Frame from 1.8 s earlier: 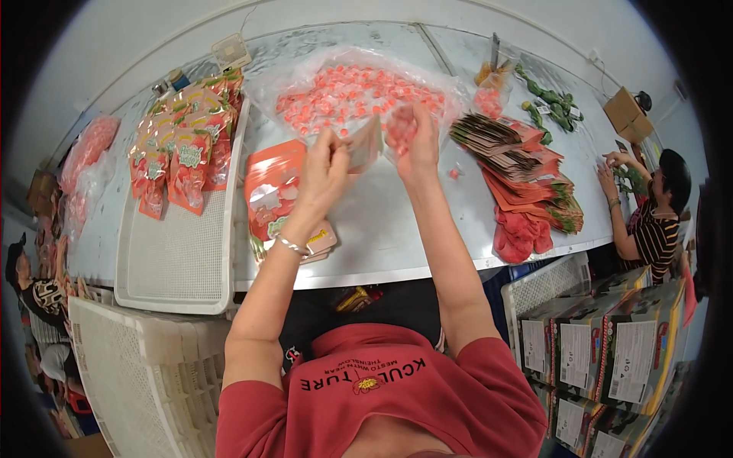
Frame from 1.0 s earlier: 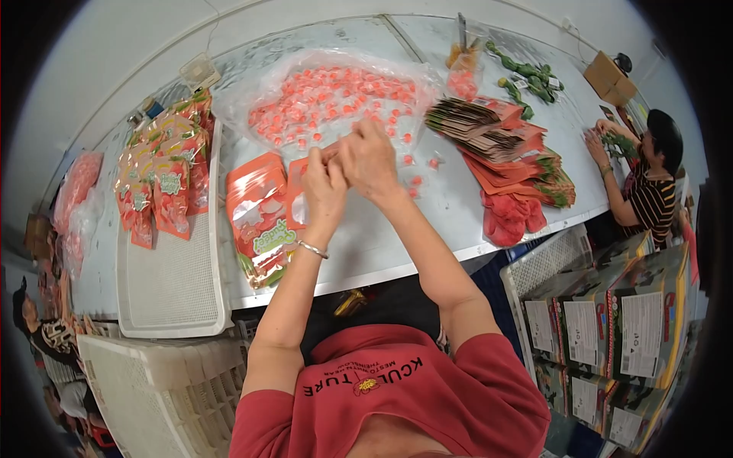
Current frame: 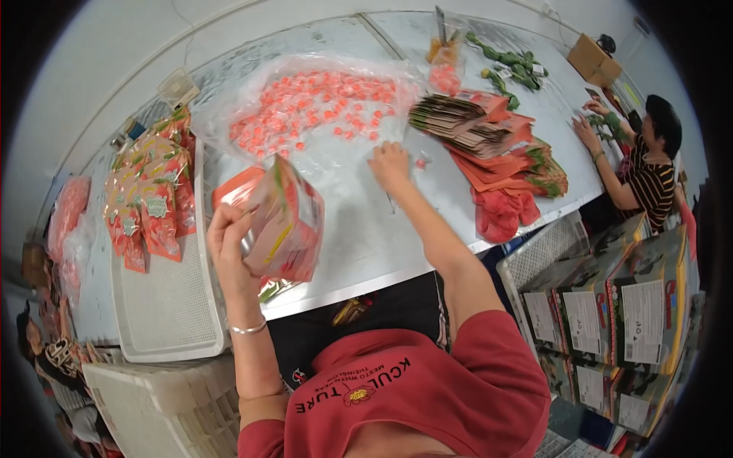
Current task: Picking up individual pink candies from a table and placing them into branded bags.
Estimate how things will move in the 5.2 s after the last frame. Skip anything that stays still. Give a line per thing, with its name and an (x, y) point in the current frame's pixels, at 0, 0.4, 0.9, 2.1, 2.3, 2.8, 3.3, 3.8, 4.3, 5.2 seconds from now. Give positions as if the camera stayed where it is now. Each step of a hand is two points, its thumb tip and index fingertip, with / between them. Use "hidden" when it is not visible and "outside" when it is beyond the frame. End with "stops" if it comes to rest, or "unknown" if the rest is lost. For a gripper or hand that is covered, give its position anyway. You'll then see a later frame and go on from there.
orange Peeled Fudge pouch: (286, 223) (274, 243) (251, 263) (326, 212) (328, 187) (320, 186) (273, 190) (264, 234) (271, 255) (313, 215)
handful of pink wrapped candies: hidden (393, 198) (363, 205) hidden hidden hidden hidden hidden hidden hidden
handful of pink wrapped candies: hidden hidden hidden hidden hidden hidden hidden hidden (365, 185) (388, 147)
left hand: (244, 217)/(241, 225) (229, 248)/(226, 259) (204, 272)/(203, 282) (305, 165)/(307, 174) (308, 169)/(309, 177) (301, 171)/(302, 180) (244, 181)/(247, 189) (219, 232)/(220, 243) (219, 253)/(222, 261) (273, 189)/(276, 199)
right hand: (370, 167)/(377, 156) (389, 183)/(395, 164) (369, 135)/(371, 128) (312, 166)/(319, 152) (327, 214)/(327, 182) (340, 220)/(314, 187) (329, 124)/(312, 125) (339, 179)/(341, 164) (356, 130)/(355, 128) (390, 119)/(386, 127)

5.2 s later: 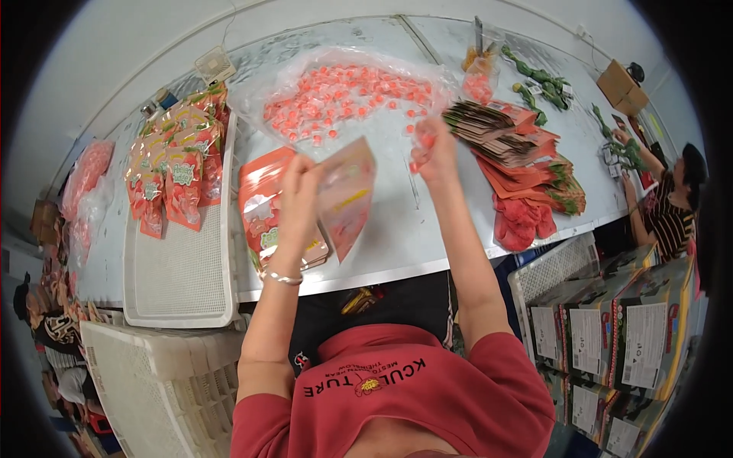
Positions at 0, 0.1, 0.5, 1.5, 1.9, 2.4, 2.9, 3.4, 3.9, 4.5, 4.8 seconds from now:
orange Peeled Fudge pouch: (346, 197) (367, 184) (360, 196) (340, 165) (350, 184) (321, 213) (276, 225) (271, 235) (269, 231) (312, 225) (303, 214)
handful of pink wrapped candies: (421, 147) (418, 121) (359, 154) hidden hidden hidden hidden hidden hidden hidden hidden
left hand: (310, 167)/(312, 177) (341, 158)/(340, 167) (337, 149)/(337, 156) (323, 164)/(328, 161) (335, 145)/(344, 142) (308, 168)/(318, 177) (294, 231)/(281, 211) (265, 218)/(266, 208) (255, 205)/(257, 195) (283, 209)/(279, 195) (294, 185)/(290, 181)
right hand: (428, 118)/(423, 125) (426, 89)/(419, 95) (350, 138)/(356, 131) (355, 185)/(352, 149) (386, 217)/(388, 200) (360, 223)/(350, 191) (324, 208)/(309, 206) (291, 203)/(289, 197) (297, 203)/(290, 188) (338, 180)/(340, 178) (331, 169)/(325, 168)

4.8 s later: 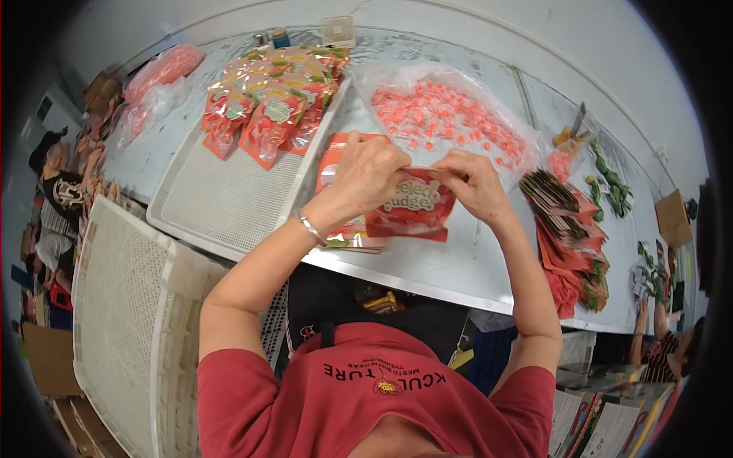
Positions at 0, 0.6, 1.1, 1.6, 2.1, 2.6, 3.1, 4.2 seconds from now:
orange Peeled Fudge pouch: (410, 203) (300, 121) (242, 121) (242, 125) (243, 140) stops
orange Peeled Fudge pouch: (334, 169) (334, 169) (334, 169) (334, 169) (334, 169) (360, 187) (352, 183) (397, 196)
left hand: (401, 175)/(399, 170) (256, 112)/(208, 97) (290, 153)/(247, 126) (288, 149)/(249, 120) (334, 248)/(334, 224) (355, 231)/(344, 228) (363, 214)/(350, 218) (370, 183)/(362, 193)
right hand: (441, 178)/(436, 175) (328, 92)/(326, 92) (277, 107)/(281, 98) (415, 151)/(419, 139) (441, 190)/(445, 168) (401, 215)/(405, 193) (383, 221)/(379, 211) (443, 198)/(449, 192)

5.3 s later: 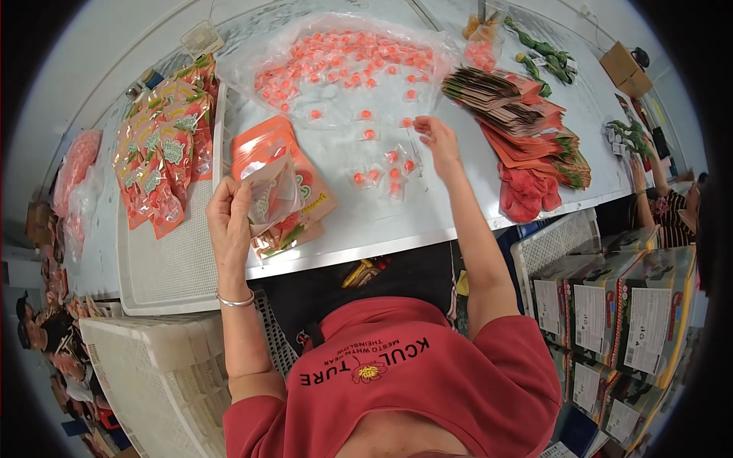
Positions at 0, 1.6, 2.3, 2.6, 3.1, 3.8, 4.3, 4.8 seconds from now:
orange Peeled Fudge pouch: (273, 192) (379, 160) (372, 153) (371, 140) (251, 185) (275, 208) (269, 233) (262, 236)
handful of pink wrapped candies: (387, 172) (386, 136) hidden hidden hidden hidden hidden hidden
left hand: (246, 183)/(245, 202) (373, 125)/(370, 140) (368, 129)/(366, 144) (350, 114)/(348, 129) (226, 181)/(226, 197) (236, 205)/(234, 221) (217, 228)/(219, 243) (210, 229)/(213, 241)
right hand: (430, 121)/(417, 121) (383, 120)/(391, 119) (389, 180)/(380, 147) (387, 186)/(390, 156) (336, 98)/(345, 85) (415, 126)/(412, 122) (349, 136)/(350, 138) (394, 100)/(388, 106)

